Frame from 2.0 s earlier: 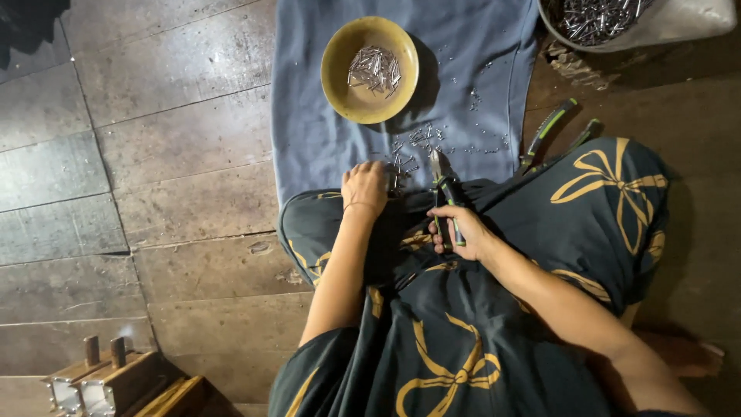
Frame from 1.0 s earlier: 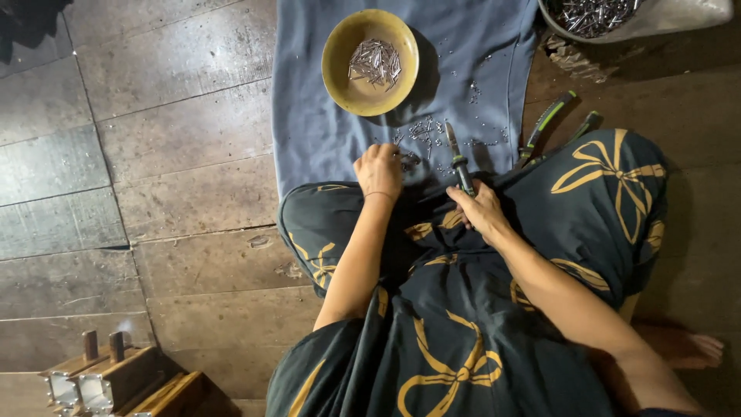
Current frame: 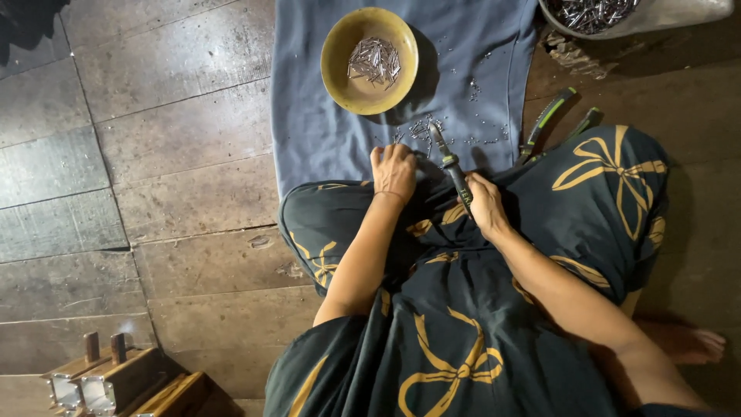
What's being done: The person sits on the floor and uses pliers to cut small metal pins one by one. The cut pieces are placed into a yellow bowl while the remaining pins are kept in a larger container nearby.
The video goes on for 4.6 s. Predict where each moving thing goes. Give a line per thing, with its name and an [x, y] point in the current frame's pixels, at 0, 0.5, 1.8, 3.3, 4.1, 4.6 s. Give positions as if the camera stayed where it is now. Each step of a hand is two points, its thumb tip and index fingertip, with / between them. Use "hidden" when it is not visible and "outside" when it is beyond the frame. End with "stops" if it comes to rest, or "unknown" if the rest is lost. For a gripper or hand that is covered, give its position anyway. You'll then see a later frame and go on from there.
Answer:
black and green cutting pliers: [453, 169] [443, 181] [446, 176] [436, 186] stops
small metal pin: hidden [389, 148] [402, 145] [415, 151] [422, 155] [422, 155]
left hand: [414, 163]/[412, 164] [389, 151]/[388, 146] [400, 150]/[399, 143] [417, 152]/[414, 150] [419, 154]/[421, 155] [419, 153]/[421, 155]
right hand: [469, 183]/[458, 191] [454, 186]/[450, 181] [453, 181]/[451, 174] [440, 168]/[435, 202] [428, 213]/[437, 219] [429, 214]/[435, 220]

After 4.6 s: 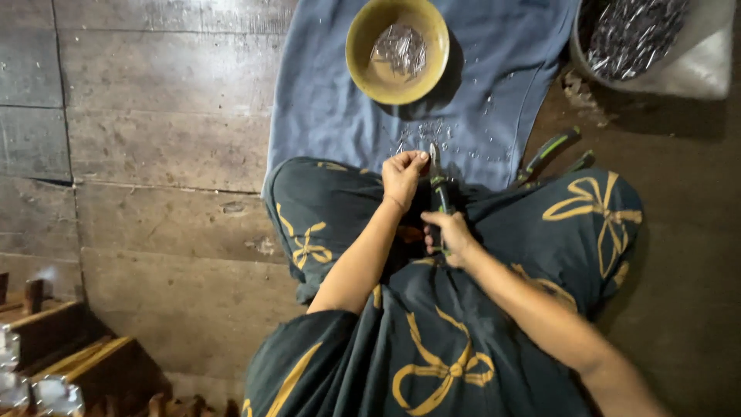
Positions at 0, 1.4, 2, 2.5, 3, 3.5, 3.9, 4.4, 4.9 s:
black and green cutting pliers: [440, 192] [441, 190] [440, 195] [470, 183] [464, 184] [440, 196] stops
small metal pin: hidden hidden hidden hidden [418, 141] [405, 147] [419, 154] [427, 155] [430, 155]
left hand: [426, 154]/[426, 156] [432, 153]/[429, 148] [419, 148]/[419, 150] [414, 142]/[415, 136] [420, 149]/[420, 143] [411, 153]/[406, 130] [421, 160]/[418, 133] [432, 161]/[426, 143] [431, 156]/[431, 153]
right hand: [424, 216]/[427, 222] [445, 190]/[418, 199] [421, 210]/[424, 221] [448, 195]/[448, 206] [473, 186]/[453, 195] [448, 205]/[450, 190] [456, 194]/[447, 190] [458, 191]/[436, 208] [454, 186]/[428, 209]

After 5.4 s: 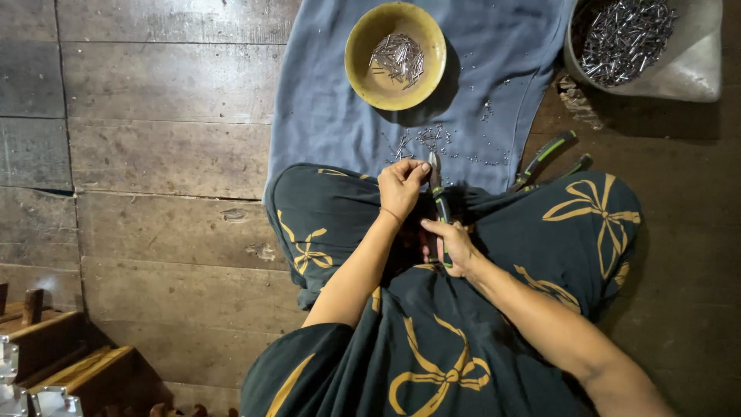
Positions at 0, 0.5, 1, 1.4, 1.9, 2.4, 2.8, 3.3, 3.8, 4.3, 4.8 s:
black and green cutting pliers: [440, 203] [434, 202] [460, 190] [461, 186] [463, 187] [465, 188] [466, 188] [463, 187] [439, 200] [446, 192] [449, 193]
small metal pin: [427, 164] [421, 166] [380, 104] hidden hidden hidden hidden hidden hidden hidden hidden
small metal pin: hidden hidden hidden hidden hidden hidden hidden [407, 157] [410, 147] [420, 155] [434, 153]
left hand: [426, 166]/[426, 166] [421, 166]/[423, 168] [386, 114]/[387, 113] [405, 163]/[409, 164] [405, 157]/[409, 142] [398, 162]/[401, 144] [391, 178]/[393, 168] [411, 163]/[408, 145] [415, 151]/[402, 138] [426, 161]/[411, 139] [435, 157]/[434, 153]
right hand: [421, 224]/[431, 233] [417, 223]/[423, 228] [440, 200]/[441, 212] [440, 203]/[442, 214] [443, 205]/[446, 207] [445, 204]/[449, 206] [447, 204]/[452, 205] [458, 191]/[450, 202] [445, 204]/[443, 196] [457, 191]/[427, 202] [456, 203]/[433, 215]

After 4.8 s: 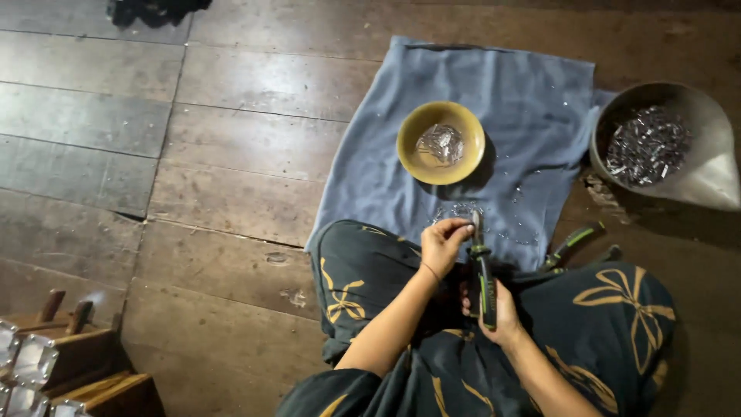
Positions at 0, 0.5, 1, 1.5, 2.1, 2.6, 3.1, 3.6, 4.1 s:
black and green cutting pliers: [482, 264] [482, 264] [477, 265] [467, 275] [470, 274] [503, 249] [506, 248] [496, 247] [478, 250]
small metal pin: [470, 225] [471, 225] [469, 226] [459, 240] [437, 195] hidden hidden hidden hidden
left hand: [471, 229]/[471, 225] [471, 225]/[469, 222] [467, 228]/[467, 227] [457, 238]/[457, 238] [437, 194]/[433, 200] [424, 234]/[425, 231] [434, 229]/[434, 230] [446, 218]/[445, 201] [446, 211]/[441, 205]
right hand: [488, 274]/[464, 282] [495, 262]/[480, 283] [465, 276]/[476, 295] [445, 291]/[453, 299] [458, 286]/[453, 288] [486, 267]/[489, 266] [488, 264]/[489, 264] [480, 261]/[483, 264] [487, 260]/[481, 254]

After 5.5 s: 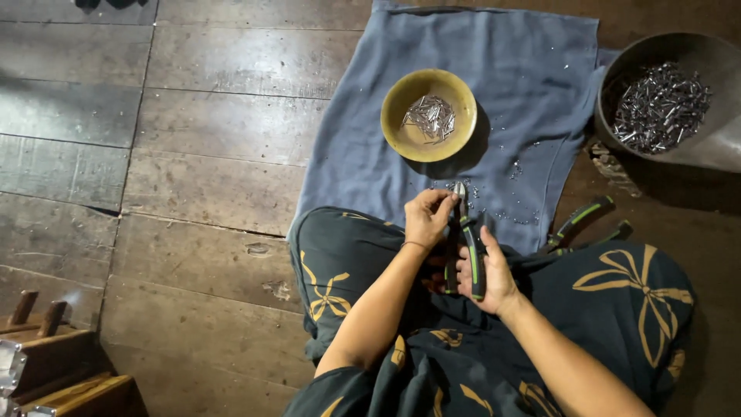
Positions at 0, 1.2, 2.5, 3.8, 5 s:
black and green cutting pliers: [464, 235] [485, 227] [472, 221] [463, 227] [456, 227]
small metal pin: [454, 195] [412, 123] hidden hidden hidden
left hand: [454, 194]/[454, 194] [414, 127]/[408, 122] [427, 188]/[430, 177] [433, 187]/[435, 173] [440, 187]/[438, 185]
right hand: [481, 227]/[473, 259] [467, 235]/[464, 241] [478, 230]/[473, 222] [472, 225]/[451, 239] [465, 231]/[455, 240]

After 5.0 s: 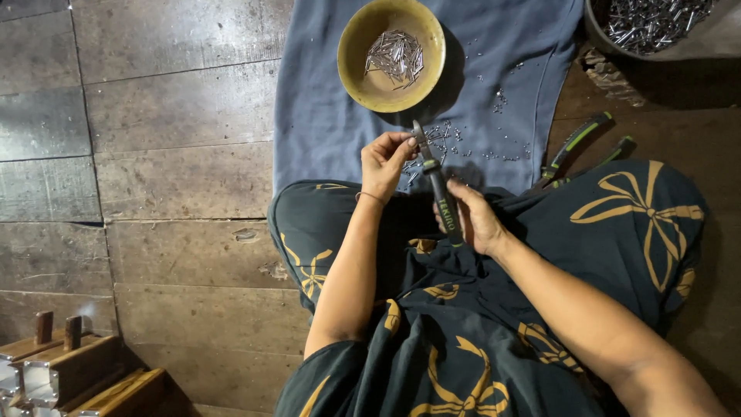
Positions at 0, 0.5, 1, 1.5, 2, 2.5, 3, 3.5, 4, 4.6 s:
black and green cutting pliers: [438, 181] [444, 183] [443, 194] [442, 194] [453, 184] [487, 158] [448, 178] [434, 233] [433, 220] [423, 288]
blue cloth: [421, 75] [421, 75] [421, 75] [421, 75] [421, 75] [421, 75] [421, 75] [421, 75] [421, 75] [413, 150]
yellow bowl: [391, 54] [391, 54] [391, 54] [391, 54] [391, 54] [391, 54] [391, 54] [391, 54] [391, 54] [385, 123]
small metal pin: [416, 138] [425, 143] [427, 152] [428, 151] [333, 91] hidden hidden hidden hidden hidden
left hand: [414, 140]/[413, 137] [425, 145]/[423, 143] [431, 152]/[431, 153] [428, 154]/[428, 154] [336, 98]/[329, 87] [318, 307]/[287, 298] [325, 336]/[294, 319] [315, 337]/[294, 320] [311, 215]/[265, 202] [297, 258]/[288, 254]
right hand: [447, 184]/[439, 195] [450, 175]/[421, 186] [429, 222]/[430, 223] [429, 224]/[426, 218] [437, 214]/[440, 204] [470, 183]/[478, 174] [446, 208]/[472, 174] [442, 253]/[450, 223] [460, 230]/[452, 214] [452, 302]/[440, 281]

